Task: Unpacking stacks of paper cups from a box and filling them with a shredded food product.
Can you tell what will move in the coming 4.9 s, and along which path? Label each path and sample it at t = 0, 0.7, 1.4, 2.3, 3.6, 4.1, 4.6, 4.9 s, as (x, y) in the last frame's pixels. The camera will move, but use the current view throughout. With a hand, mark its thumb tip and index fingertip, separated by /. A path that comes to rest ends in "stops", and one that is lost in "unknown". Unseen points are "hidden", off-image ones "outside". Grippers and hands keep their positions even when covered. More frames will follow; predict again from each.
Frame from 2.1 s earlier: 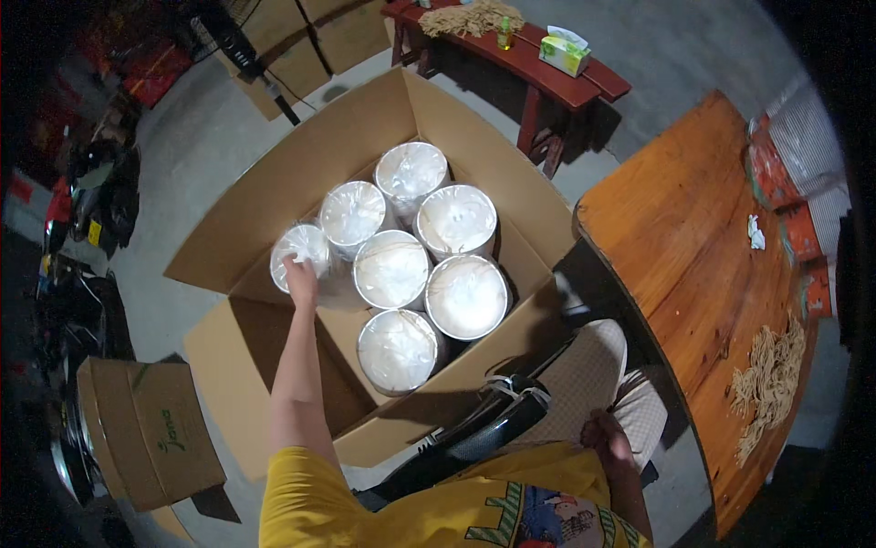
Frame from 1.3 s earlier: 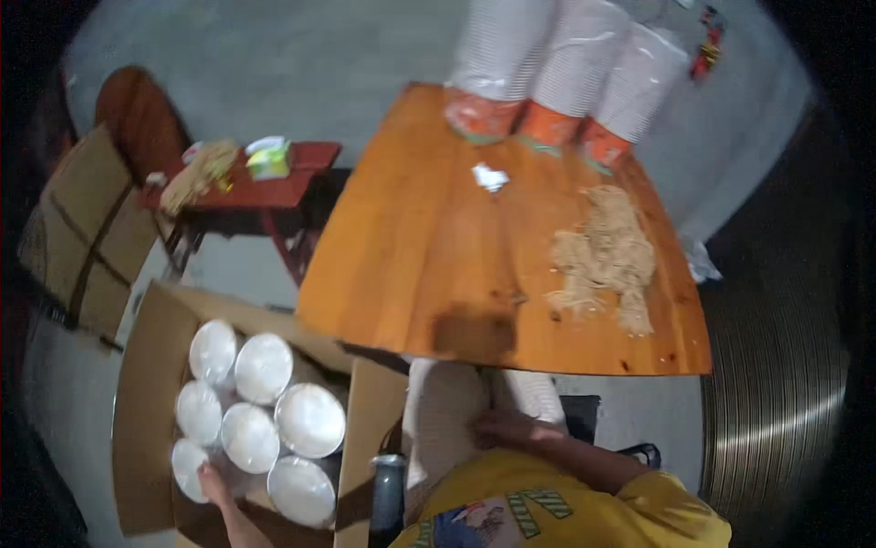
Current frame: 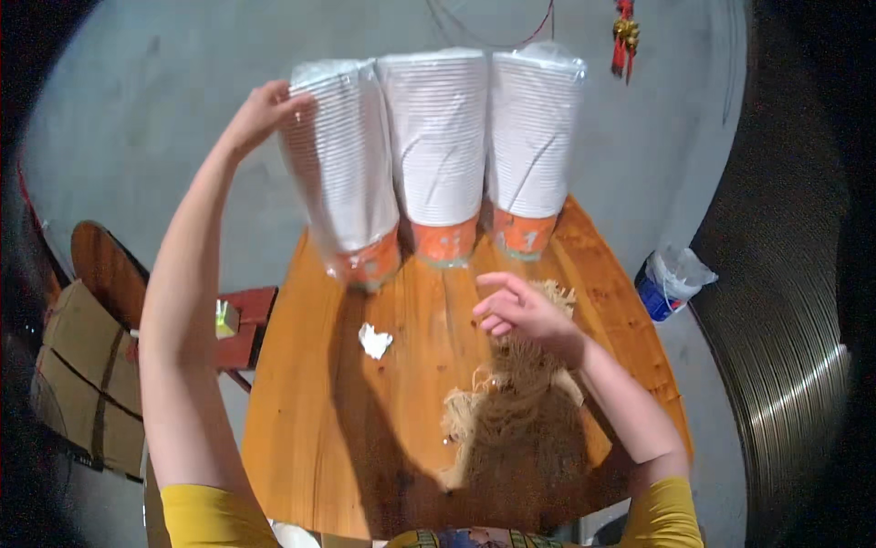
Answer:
tall stack of orange paper cups: (345, 171) (261, 300) (379, 351) (404, 372) (408, 385) (408, 388) (407, 394) (407, 411)
clear plastic sleeve: (345, 171) (261, 300) (384, 368) (411, 400) (415, 412) (415, 422) (419, 431) (416, 442)
crumpled white tissue: (375, 340) (394, 313) (499, 275) stops
left hand: (305, 100)/(292, 108) (223, 398)/(210, 385) (380, 475)/(378, 466) (384, 515)/(397, 515) (392, 514)/(387, 508) outside/(426, 543) outside outside
right hand: (487, 304)/(477, 285) (399, 323)/(398, 318) (414, 491)/(416, 458) (464, 539)/(469, 537) outside outside (439, 527)/(439, 527) outside

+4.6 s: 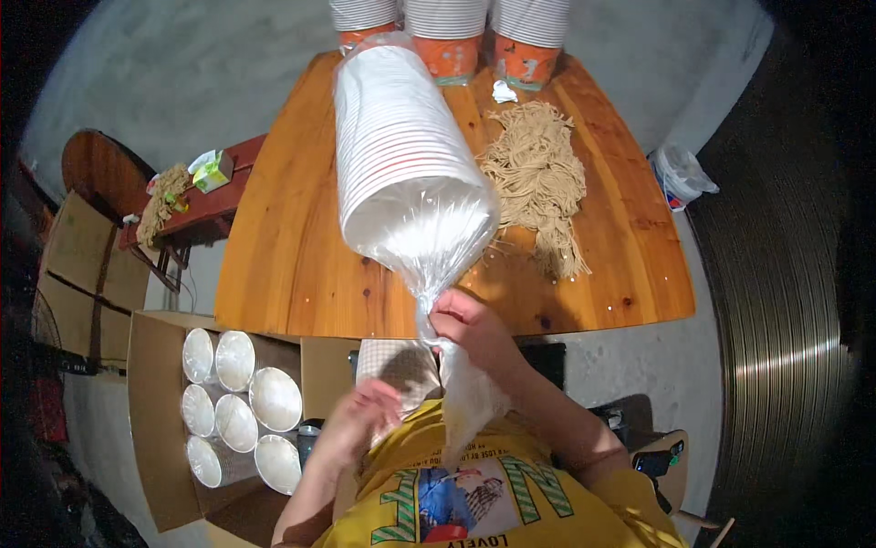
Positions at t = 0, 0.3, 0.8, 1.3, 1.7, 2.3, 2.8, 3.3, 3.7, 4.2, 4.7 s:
tall stack of orange paper cups: (407, 153) (406, 155) (409, 155) (407, 138) (403, 140) (359, 52) (342, 6) (344, 34) (365, 30) outside outside
clear plastic sleeve: (415, 203) (412, 200) (415, 200) (414, 163) (406, 151) (359, 52) (342, 7) (340, 8) outside outside outside
left hand: (392, 404)/(398, 400) (430, 372)/(416, 366) (394, 400)/(407, 437) (292, 202)/(325, 205) (342, 123)/(381, 138) (287, 41)/(297, 41) outside (262, 37)/(234, 20) (348, 117)/(318, 75) outside outside
right hand: (430, 321)/(430, 322) (425, 364)/(426, 346) (446, 312)/(436, 308) (495, 148)/(484, 149) (437, 95)/(415, 110) outside outside (420, 44)/outside (396, 115)/(403, 56) (428, 8)/outside outside

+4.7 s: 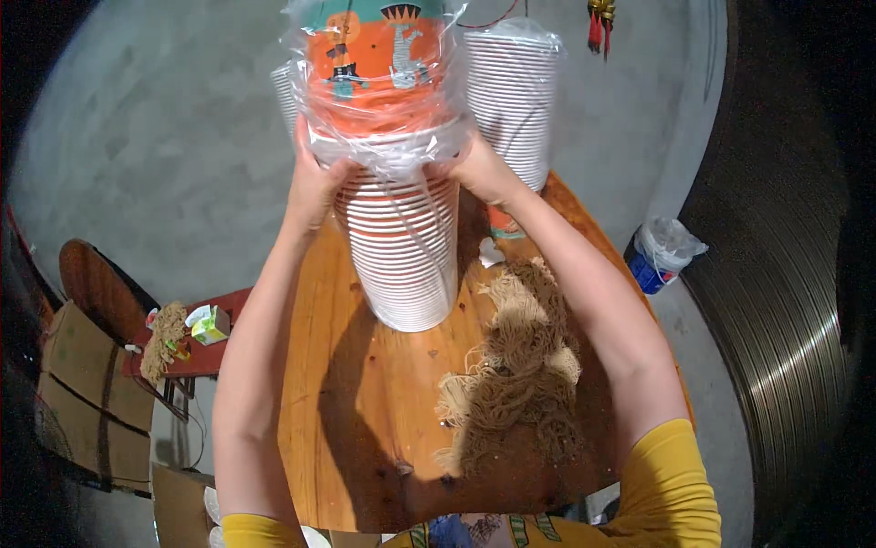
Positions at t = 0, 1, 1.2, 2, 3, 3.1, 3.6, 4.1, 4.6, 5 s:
tall stack of orange paper cups: (393, 178) (390, 201) (390, 201) (390, 201) (390, 201) (390, 201) (399, 189) (428, 181) (462, 172) (466, 195)
clear plastic sleeve: (383, 89) (377, 87) (375, 42) (181, 367) (322, 520) (310, 520) (219, 509) stops
left hand: (361, 155)/(310, 108) (344, 168)/(301, 135) (322, 88)/(278, 69) (112, 376)/(96, 353) (321, 505)/(320, 490) (316, 528)/(313, 505) (340, 318)/(311, 271) (420, 258)/(381, 215) (446, 204)/(395, 152) (446, 165)/(402, 118)
right hand: (414, 167)/(437, 101) (413, 186)/(441, 120) (418, 98)/(438, 48) (223, 476)/(168, 427) (412, 534)/(377, 517) (446, 437)/(425, 409) (448, 242)/(477, 192) (471, 222)/(480, 165) (506, 210)/(509, 150) (501, 173)/(509, 118)

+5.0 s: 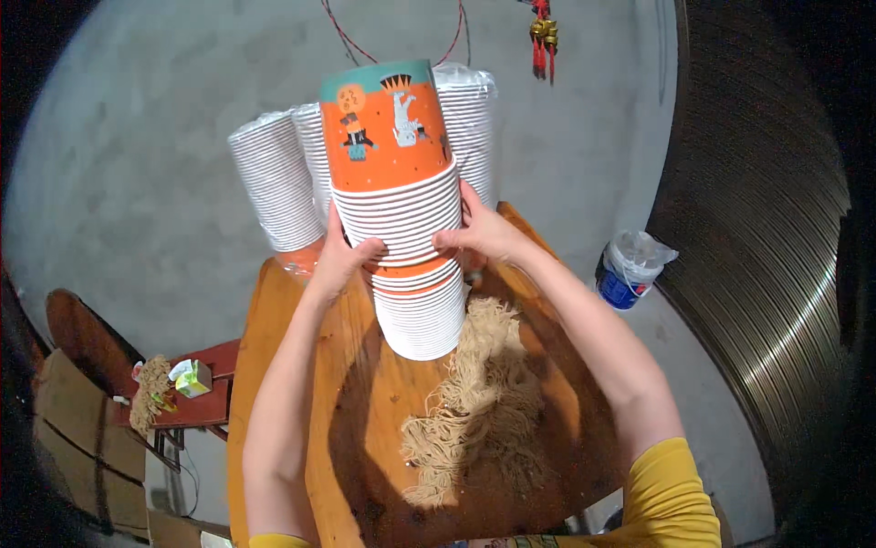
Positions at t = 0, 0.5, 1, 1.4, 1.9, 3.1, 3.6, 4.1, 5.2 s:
tall stack of orange paper cups: (408, 260) (417, 293) stops
short stack of orange paper cups: (393, 171) (379, 119) (282, 163) (304, 300) (325, 300) stops
single orange paper cup: hidden hidden (418, 241) (418, 241) (418, 241) (412, 229) (406, 171) (344, 415) (334, 454)
left hand: (385, 238)/(348, 190) (355, 175)/(331, 126) (239, 195)/(223, 153) (298, 349)/(272, 302) (322, 352)/(300, 305) (351, 390)/(350, 377) (385, 382)/(346, 336) (339, 472)/(343, 445) (386, 505)/(381, 485)
right hand: (435, 240)/(446, 179) (424, 177)/(443, 105) (321, 214)/(348, 115) (334, 352)/(350, 284) (353, 350)/(372, 292) (422, 211)/(436, 191) (521, 169)/(529, 148) (470, 436)/(467, 427) (469, 407)/(474, 410)

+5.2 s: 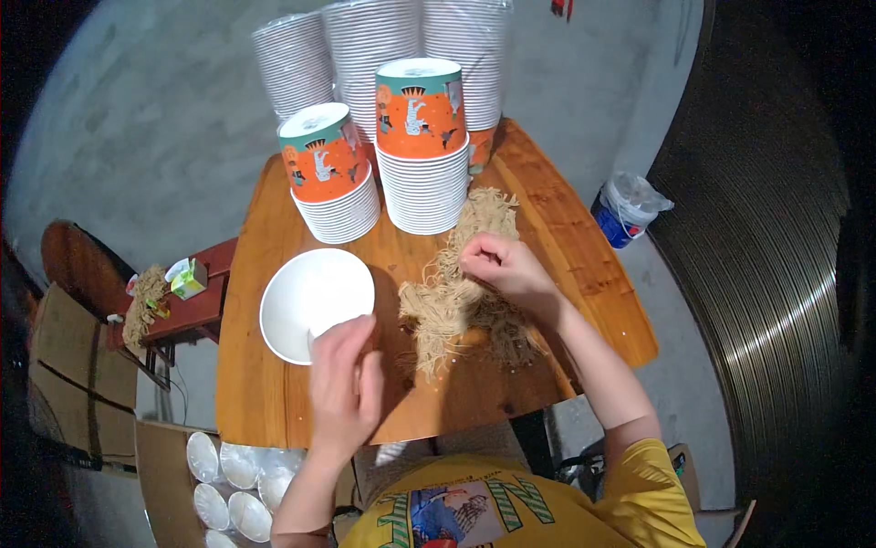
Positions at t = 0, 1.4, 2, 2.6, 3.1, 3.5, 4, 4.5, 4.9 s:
strand of tan twine: (463, 263) (386, 395) (372, 372) (369, 353) (369, 354) (367, 353) (362, 350) (351, 323) (356, 322)
left hand: (371, 358)/(368, 322) (378, 396)/(379, 399) (323, 375)/(322, 351) (344, 365)/(347, 341) (344, 367)/(348, 337) (339, 348)/(347, 329) (350, 343)/(346, 346) (344, 332)/(346, 306) (355, 331)/(362, 319)
right hand: (466, 261)/(470, 268) (393, 395)/(394, 387) (383, 374)/(390, 369) (378, 359)/(386, 356) (371, 355)/(380, 353) (365, 355)/(376, 350) (364, 352)/(375, 347) (359, 329)/(358, 328) (363, 321)/(362, 324)

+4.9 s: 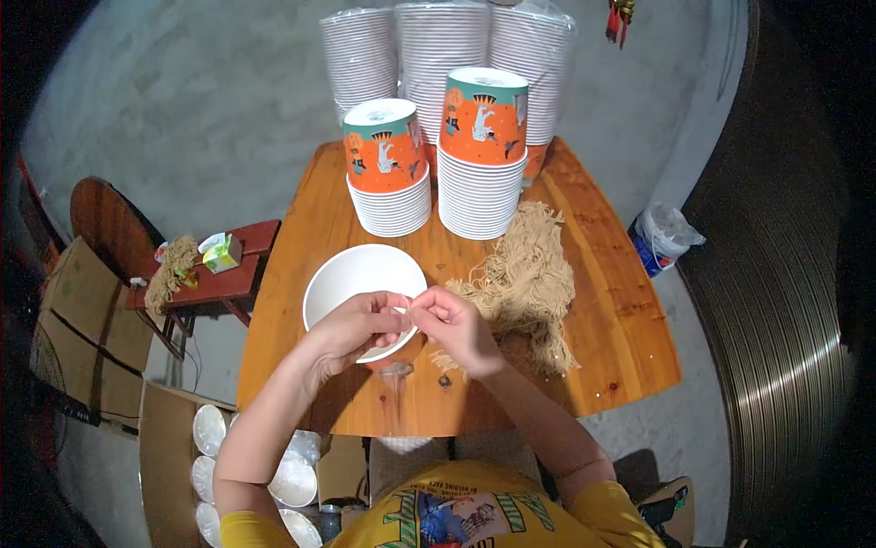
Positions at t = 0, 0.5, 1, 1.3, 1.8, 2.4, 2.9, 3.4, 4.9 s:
strand of tan twine: (407, 311) (416, 325) (427, 308) (429, 309) (416, 325) (430, 311) (430, 312) (432, 312) (426, 319)
left hand: (405, 320)/(412, 309) (411, 310)/(413, 312) (418, 315)/(421, 323) (421, 314)/(421, 322) (417, 313)/(422, 309) (418, 320)/(424, 302) (421, 314)/(427, 289) (419, 319)/(417, 307) (413, 319)/(408, 313)
right hand: (414, 311)/(413, 314) (427, 320)/(420, 318) (435, 309)/(435, 301) (433, 321)/(437, 318) (422, 333)/(423, 326) (430, 320)/(431, 308) (424, 320)/(425, 311) (428, 322)/(431, 315) (426, 322)/(433, 319)

